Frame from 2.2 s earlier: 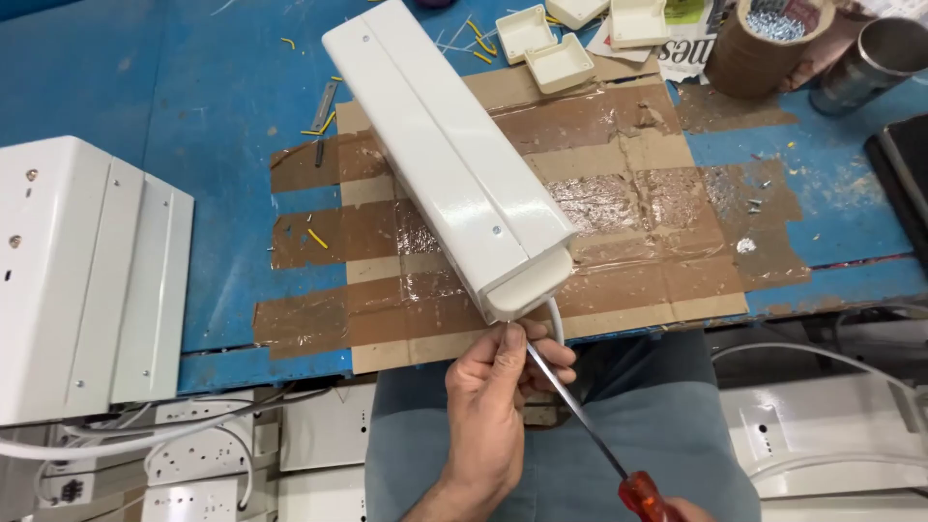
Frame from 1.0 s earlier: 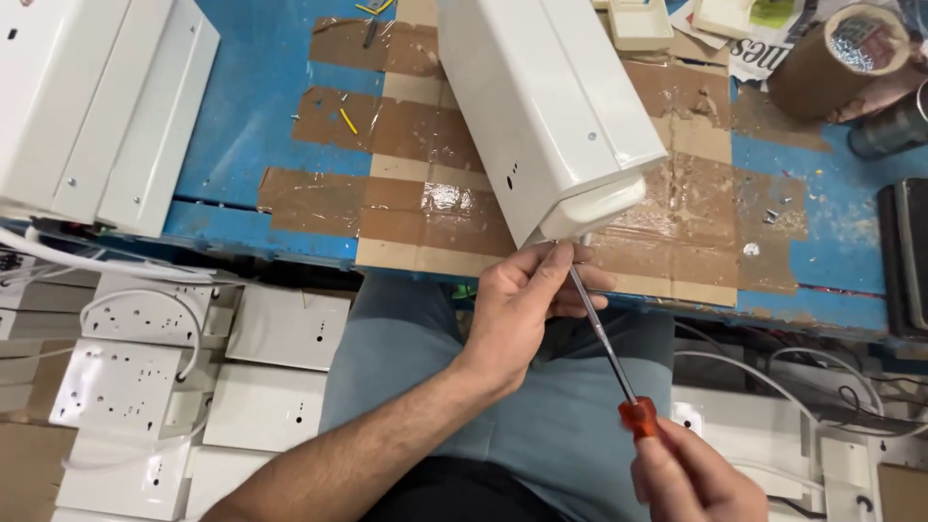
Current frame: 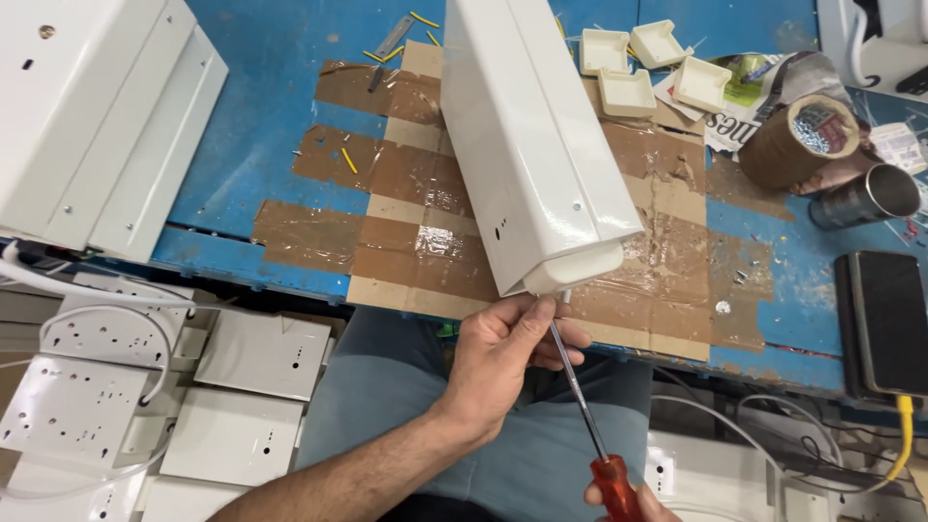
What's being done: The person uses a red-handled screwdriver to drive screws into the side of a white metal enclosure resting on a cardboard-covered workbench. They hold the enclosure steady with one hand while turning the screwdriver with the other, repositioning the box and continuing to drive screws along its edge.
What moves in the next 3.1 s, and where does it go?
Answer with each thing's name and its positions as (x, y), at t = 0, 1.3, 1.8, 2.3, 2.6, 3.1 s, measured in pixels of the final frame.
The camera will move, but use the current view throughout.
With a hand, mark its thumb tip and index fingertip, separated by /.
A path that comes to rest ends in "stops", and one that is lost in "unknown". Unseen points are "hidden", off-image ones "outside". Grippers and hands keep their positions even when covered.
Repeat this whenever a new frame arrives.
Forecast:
red-handled screwdriver: (594, 435) (574, 443) (635, 464) (666, 435) (645, 436) (657, 441)
white metal enclosure with cable: (534, 142) (519, 148) (519, 136) (519, 136) (498, 137) (514, 142)
left hand: (540, 305)/(566, 317) (531, 312)/(555, 328) (589, 329)/(622, 342) (575, 290)/(607, 295) (558, 271)/(582, 273) (600, 301)/(626, 310)

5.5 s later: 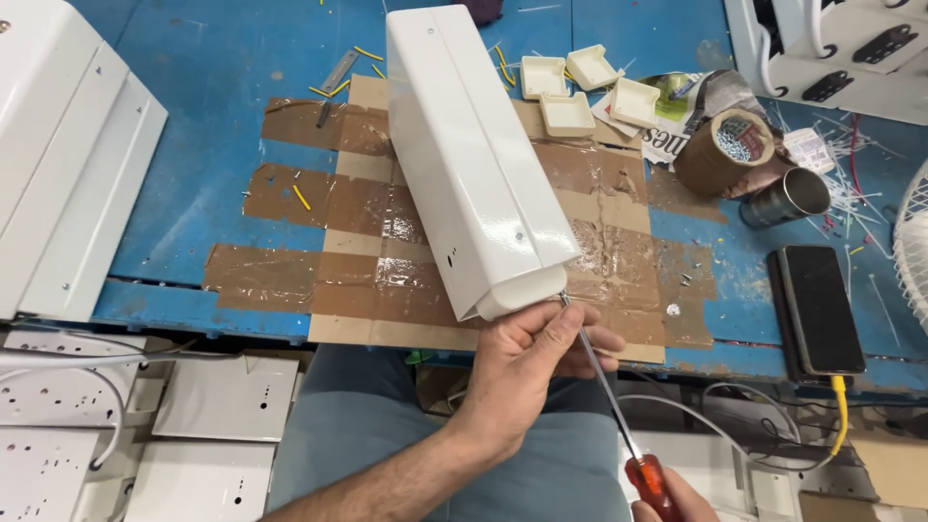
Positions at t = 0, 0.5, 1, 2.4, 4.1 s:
red-handled screwdriver: (629, 439) (626, 435) (628, 416) (604, 418) (606, 425)
white metal enclosure with cable: (476, 162) (499, 162) (489, 157) (507, 161) hidden
left hand: (561, 307)/(592, 314) (535, 58)/outside (512, 53)/(474, 13) (538, 311)/(560, 318) unknown
right hand: (644, 504)/(620, 480) (627, 492)/(651, 450) (666, 468)/(636, 463) (631, 464)/(642, 437) (617, 463)/(625, 446)

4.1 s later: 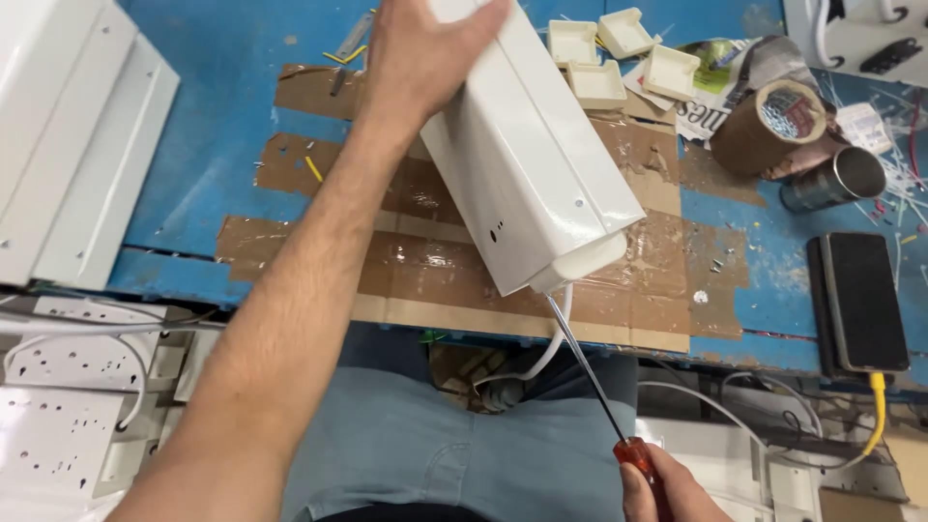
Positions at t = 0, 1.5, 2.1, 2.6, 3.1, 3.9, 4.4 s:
right hand: (622, 462)/(632, 444) (628, 477)/(623, 462) (646, 461)/(627, 448) (632, 463)/(624, 455) (630, 467)/(610, 471) (639, 462)/(611, 468) (638, 461)/(640, 449)

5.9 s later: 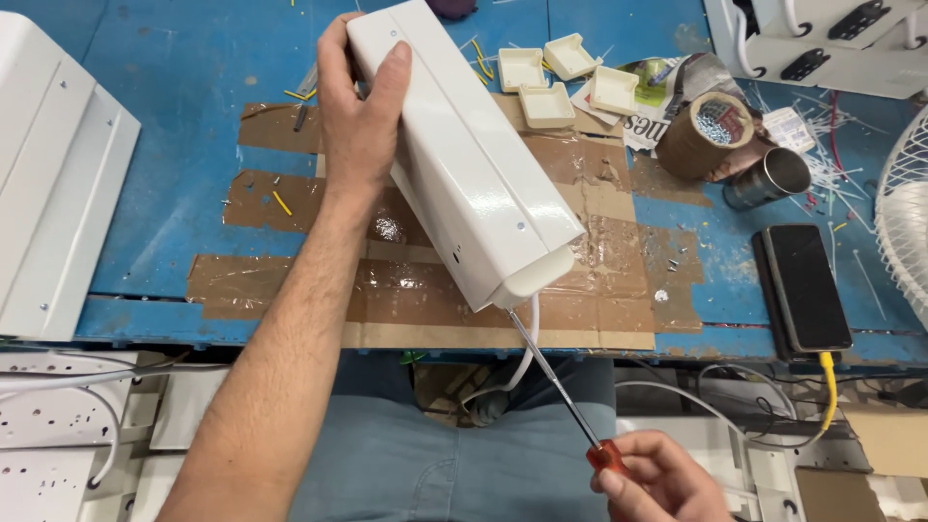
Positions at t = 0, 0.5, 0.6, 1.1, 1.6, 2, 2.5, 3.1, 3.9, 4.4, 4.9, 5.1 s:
red-handled screwdriver: (587, 429) (591, 425) (584, 429) (576, 424) (586, 423) (579, 433) (593, 424) (583, 433) (588, 423) (576, 417) (525, 342) (526, 345)
white metal enclosure with cable: (464, 160) (468, 160) (466, 160) (453, 158) (453, 158) (453, 158) (455, 166) (454, 168) (451, 167) (442, 165) (401, 88) (410, 89)
left hand: (400, 57)/(363, 16) (403, 58)/(364, 14) (401, 58)/(362, 15) (457, 320)/(464, 316) (531, 352)/(549, 363) (525, 346)/(546, 356) (500, 315)/(526, 307) (506, 302)/(537, 300) (498, 293)/(517, 316) (494, 289)/(517, 312) (437, 199)/(471, 212) (445, 198)/(483, 219)
right hand: (608, 465)/(597, 450) (611, 468)/(603, 461) (610, 456)/(603, 444) (584, 464)/(594, 434) (609, 472)/(597, 452) (598, 481)/(624, 442) (610, 470)/(632, 442) (600, 475)/(611, 441) (611, 477)/(636, 447) (616, 474)/(607, 442) (559, 391)/(547, 358) (551, 390)/(525, 363)

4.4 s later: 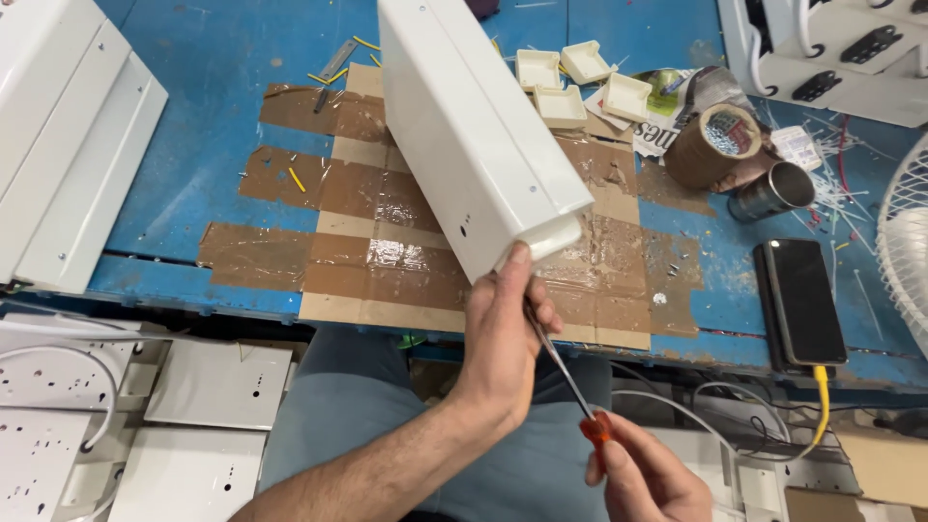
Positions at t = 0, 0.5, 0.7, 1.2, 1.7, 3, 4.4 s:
red-handled screwdriver: (579, 397) (538, 316) (539, 318) (533, 315) stops
white metal enclosure with cable: (478, 133) (444, 62) (453, 64) (446, 61) (443, 69) stops
left hand: (517, 255)/(535, 281) (469, 168)/(498, 185) (477, 166)/(509, 193) (485, 169)/(508, 183) (481, 164)/(495, 192) stops
right hand: (614, 452)/(607, 423) (568, 362)/(558, 334) (561, 359)/(537, 335) (550, 366)/(559, 327) (530, 361)/(550, 323) (547, 374)/(579, 331) (571, 363)/(554, 341)

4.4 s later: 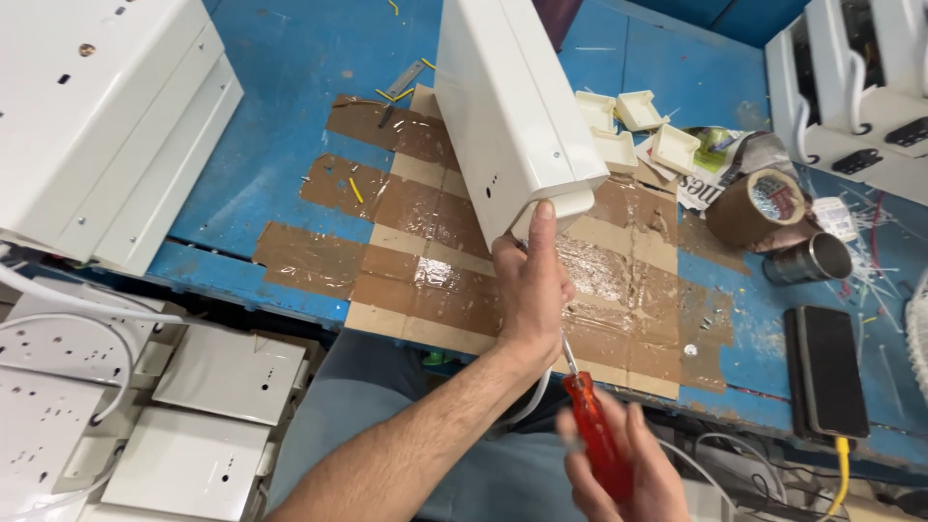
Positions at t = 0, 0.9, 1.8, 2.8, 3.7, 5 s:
red-handled screwdriver: (573, 365) (575, 369) (570, 367) (571, 373) (591, 406) (722, 419)
left hand: (543, 211)/(546, 237) (546, 210)/(548, 234) (542, 211)/(544, 236) (489, 254)/(530, 252) (426, 215)/(418, 215) (532, 304)/(528, 300)
right hand: (609, 412)/(592, 387) (584, 410)/(607, 378) (584, 416)/(589, 380) (595, 427)/(590, 393) (607, 464)/(615, 432) (726, 471)/(737, 443)

